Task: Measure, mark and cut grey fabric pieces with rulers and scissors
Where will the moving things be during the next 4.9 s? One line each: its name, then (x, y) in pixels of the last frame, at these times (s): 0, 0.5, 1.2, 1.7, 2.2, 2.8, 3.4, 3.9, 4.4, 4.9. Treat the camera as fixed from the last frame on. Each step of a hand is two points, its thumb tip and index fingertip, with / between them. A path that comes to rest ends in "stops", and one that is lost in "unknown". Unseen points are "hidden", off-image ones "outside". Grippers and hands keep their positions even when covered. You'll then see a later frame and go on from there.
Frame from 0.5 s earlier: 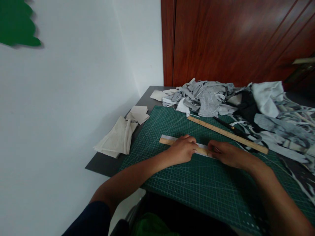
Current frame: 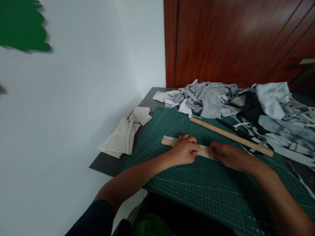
left hand: (198, 153)/(200, 152) (199, 153)/(199, 152) (199, 154)/(198, 152) (198, 153)/(198, 152) (196, 147)/(198, 150) stops
right hand: (210, 154)/(212, 156) (211, 155)/(211, 156) (211, 155)/(210, 156) (213, 155)/(210, 154) (223, 153)/(220, 153) (226, 156)/(224, 156) (226, 156)/(223, 156) (226, 156)/(224, 156) stops

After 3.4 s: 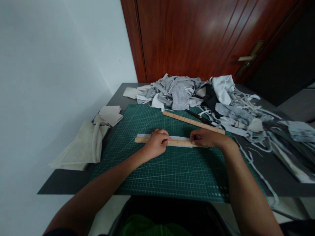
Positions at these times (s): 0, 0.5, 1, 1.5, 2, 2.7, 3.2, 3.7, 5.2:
pink tailor's chalk: hidden hidden hidden hidden hidden hidden (183, 128) (188, 120) (157, 148)
left hand: (168, 141)/(171, 143) (169, 141)/(171, 143) (169, 142)/(171, 144) (169, 143)/(172, 144) (166, 140)/(171, 142) (163, 142)/(168, 140) (163, 142)/(161, 137) (162, 141)/(160, 142) (156, 144)/(163, 144)
right hand: (194, 144)/(192, 144) (194, 144)/(192, 144) (194, 144)/(193, 144) (193, 145)/(194, 145) (176, 144)/(173, 146) (175, 144)/(174, 146) (180, 129)/(179, 124) (185, 119)/(186, 119) (159, 148)/(154, 149)

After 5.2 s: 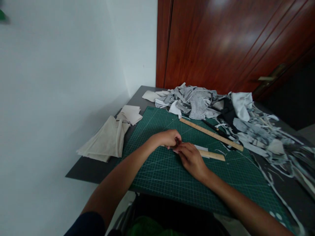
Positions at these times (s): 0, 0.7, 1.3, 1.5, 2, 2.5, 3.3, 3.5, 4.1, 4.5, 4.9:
right hand: (178, 152)/(173, 152) (172, 151)/(167, 150) (170, 150)/(167, 150) (170, 150)/(167, 152) (176, 152)/(174, 155) (178, 152)/(175, 153) (192, 156)/(191, 159) (197, 158)/(196, 160) (211, 161)/(208, 162) (217, 159)/(207, 155) (214, 157)/(209, 156)

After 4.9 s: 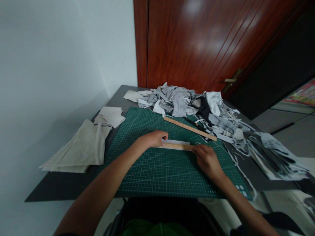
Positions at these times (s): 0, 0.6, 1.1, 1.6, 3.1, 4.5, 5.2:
left hand: (163, 146)/(165, 143) (163, 145)/(164, 145) (162, 145)/(164, 145) (163, 145)/(164, 145) (168, 146)/(166, 147) (170, 148)/(168, 149) (168, 147)/(167, 147)
right hand: (195, 151)/(191, 150) (195, 151)/(191, 152) (184, 150)/(180, 152) (188, 152)/(180, 152) (185, 147)/(183, 146) (185, 147)/(183, 149) (184, 147)/(183, 149)

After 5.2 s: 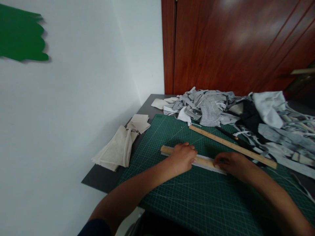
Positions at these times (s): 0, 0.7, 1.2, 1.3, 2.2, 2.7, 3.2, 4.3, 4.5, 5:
right hand: (216, 165)/(215, 167) (219, 163)/(217, 162) (234, 172)/(229, 163) (234, 172)/(229, 164) (233, 169)/(229, 165) stops

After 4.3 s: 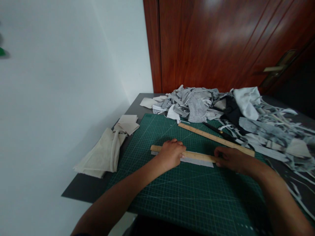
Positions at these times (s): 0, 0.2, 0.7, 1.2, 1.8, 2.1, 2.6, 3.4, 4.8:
left hand: (181, 156)/(182, 156) (181, 156)/(182, 156) (181, 155)/(181, 157) (181, 153)/(181, 157) (182, 153)/(181, 156) (182, 153)/(181, 156) (182, 154)/(181, 156) (182, 161)/(186, 158) (185, 163)/(186, 159)
right hand: (217, 163)/(217, 160) (218, 163)/(216, 161) (218, 163)/(217, 160) (222, 163)/(217, 156) (223, 162)/(218, 159) (222, 162)/(218, 159) (204, 158)/(196, 159) (208, 174)/(196, 156) (225, 163)/(219, 157)

